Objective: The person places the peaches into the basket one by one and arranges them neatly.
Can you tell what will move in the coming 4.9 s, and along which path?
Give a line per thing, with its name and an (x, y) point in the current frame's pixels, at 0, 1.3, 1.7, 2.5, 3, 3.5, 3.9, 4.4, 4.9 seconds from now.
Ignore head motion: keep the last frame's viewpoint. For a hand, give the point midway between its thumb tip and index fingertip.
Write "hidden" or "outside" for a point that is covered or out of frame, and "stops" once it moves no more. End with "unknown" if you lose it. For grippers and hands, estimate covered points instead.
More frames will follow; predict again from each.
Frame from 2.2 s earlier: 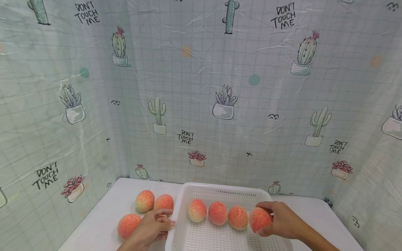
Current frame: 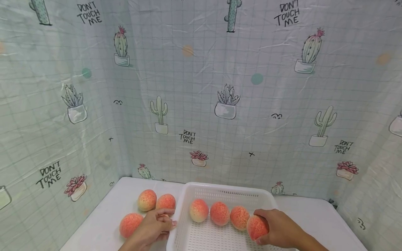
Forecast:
red-orange peach: (258, 228) (257, 233) (257, 234) (257, 237) stops
left hand: (174, 219) (174, 219) (174, 219) (174, 219) (174, 219) (174, 219) (174, 219) (174, 218) (158, 209)
right hand: (254, 232) (253, 236) (253, 238) (251, 236) (256, 222) (268, 213) (275, 213) (277, 218) (278, 219)

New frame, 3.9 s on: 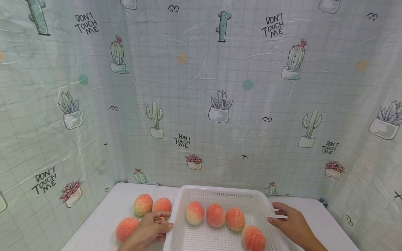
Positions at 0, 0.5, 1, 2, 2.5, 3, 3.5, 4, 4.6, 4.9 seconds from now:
pinkish-red peach: (127, 230) (127, 230) (127, 230) (129, 229) (129, 227) (129, 222) (135, 216) (146, 211) (169, 206) (177, 204)
left hand: (170, 222) (170, 221) (154, 212) (130, 228) (130, 227) (129, 221) (135, 215) (146, 211) (169, 206) (177, 205)

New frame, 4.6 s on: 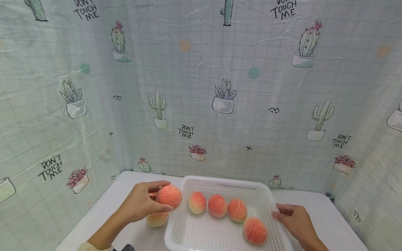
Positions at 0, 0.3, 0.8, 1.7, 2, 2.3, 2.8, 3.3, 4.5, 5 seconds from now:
pinkish-red peach: (169, 197) (177, 196) (191, 197) (208, 205) (212, 207) (216, 210) (220, 212) (226, 217) (232, 225) (233, 227)
left hand: (169, 197) (178, 196) (193, 196) (209, 205) (213, 208) (218, 210) (221, 214) (226, 218) (232, 227) (233, 230)

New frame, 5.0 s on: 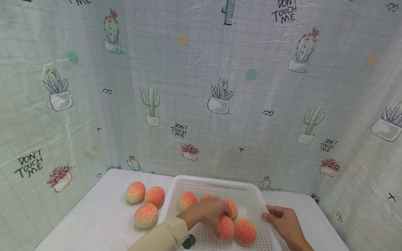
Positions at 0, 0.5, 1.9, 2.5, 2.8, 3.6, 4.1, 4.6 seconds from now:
left hand: (224, 231) (224, 230) (198, 204) (142, 210) (144, 212) (147, 213) (145, 211) (149, 205)

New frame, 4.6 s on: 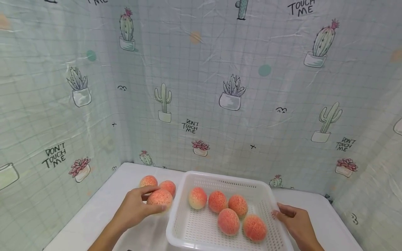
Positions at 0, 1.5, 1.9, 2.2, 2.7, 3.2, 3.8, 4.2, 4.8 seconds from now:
speckled yellow-orange peach: (160, 201) (167, 201) (172, 201) (177, 202) (188, 205) (199, 210) (209, 215) (214, 219) (225, 222)
left hand: (161, 198) (171, 199) (175, 200) (181, 201) (192, 204) (203, 209) (213, 215) (220, 219) (228, 223)

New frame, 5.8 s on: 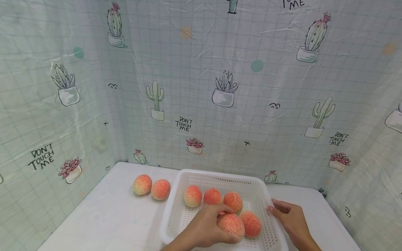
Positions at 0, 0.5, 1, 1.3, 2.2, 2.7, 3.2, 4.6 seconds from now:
speckled yellow-orange peach: (231, 228) (236, 231) (238, 233) (239, 233) (239, 237) stops
left hand: (236, 230) (241, 234) (243, 235) (243, 237) (237, 230) (171, 189) (145, 182) (143, 182)

